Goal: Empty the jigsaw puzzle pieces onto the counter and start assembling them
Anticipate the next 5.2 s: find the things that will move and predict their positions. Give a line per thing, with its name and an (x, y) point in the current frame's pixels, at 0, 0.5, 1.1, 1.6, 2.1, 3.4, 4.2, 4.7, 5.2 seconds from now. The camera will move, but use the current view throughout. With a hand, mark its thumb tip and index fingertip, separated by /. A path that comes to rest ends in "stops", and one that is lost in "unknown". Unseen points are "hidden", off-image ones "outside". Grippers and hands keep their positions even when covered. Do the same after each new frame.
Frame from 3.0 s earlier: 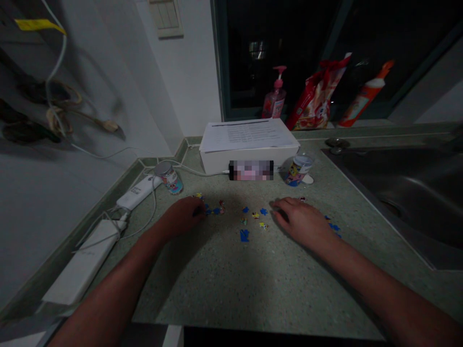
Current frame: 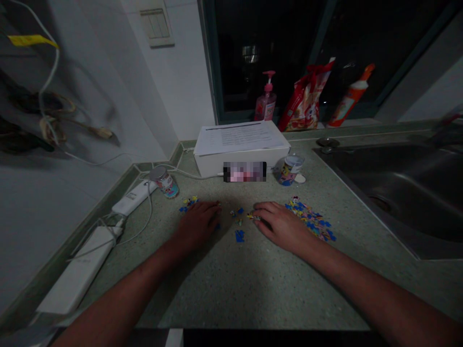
left hand: (219, 218)/(222, 211) (221, 219)/(223, 208) (217, 212)/(215, 207) (221, 211)/(220, 203) (218, 210)/(219, 206) (211, 212)/(212, 213) (201, 210)/(202, 204) (203, 211)/(207, 206) (208, 208)/(214, 194)

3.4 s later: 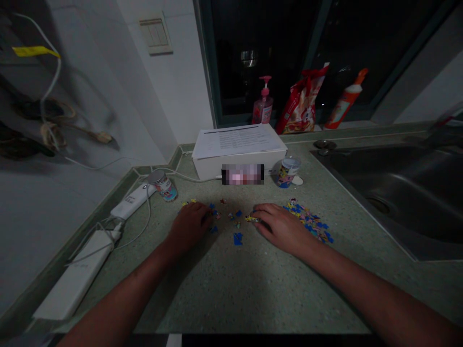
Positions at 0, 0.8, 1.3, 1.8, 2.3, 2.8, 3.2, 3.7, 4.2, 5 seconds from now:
blue puzzle piece: (212, 206) (212, 206) (212, 206) (212, 208) (213, 213) (214, 215) stops
left hand: (209, 215)/(211, 215) (200, 212)/(201, 207) (202, 214)/(206, 208) (207, 211)/(213, 197) (209, 215)/(215, 205) (208, 218)/(216, 206) (209, 220)/(216, 213) (198, 211)/(202, 205) (195, 210)/(199, 206) (186, 209)/(191, 204)

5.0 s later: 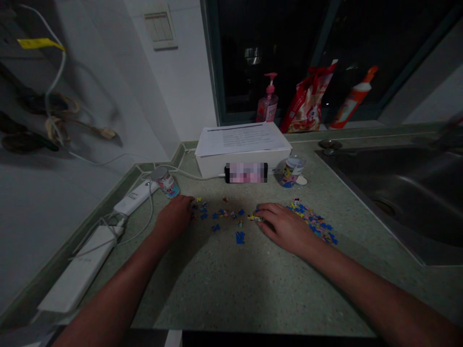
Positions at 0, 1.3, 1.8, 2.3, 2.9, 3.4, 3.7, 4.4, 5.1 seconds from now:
left hand: (188, 207)/(193, 202) (199, 216)/(202, 215) (214, 209)/(216, 208) (216, 217)/(219, 214) (220, 217)/(225, 208) (215, 212)/(222, 204) (222, 215)/(229, 204) (182, 205)/(189, 202) (188, 222)/(193, 220)

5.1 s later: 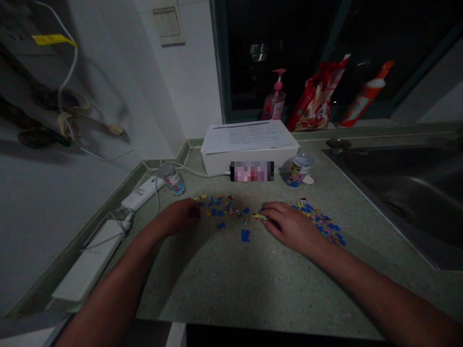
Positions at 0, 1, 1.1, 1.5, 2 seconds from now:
left hand: (193, 219)/(198, 217) (190, 219)/(194, 217) (191, 220)/(194, 218) (196, 218)/(199, 218) (215, 221)/(215, 219)

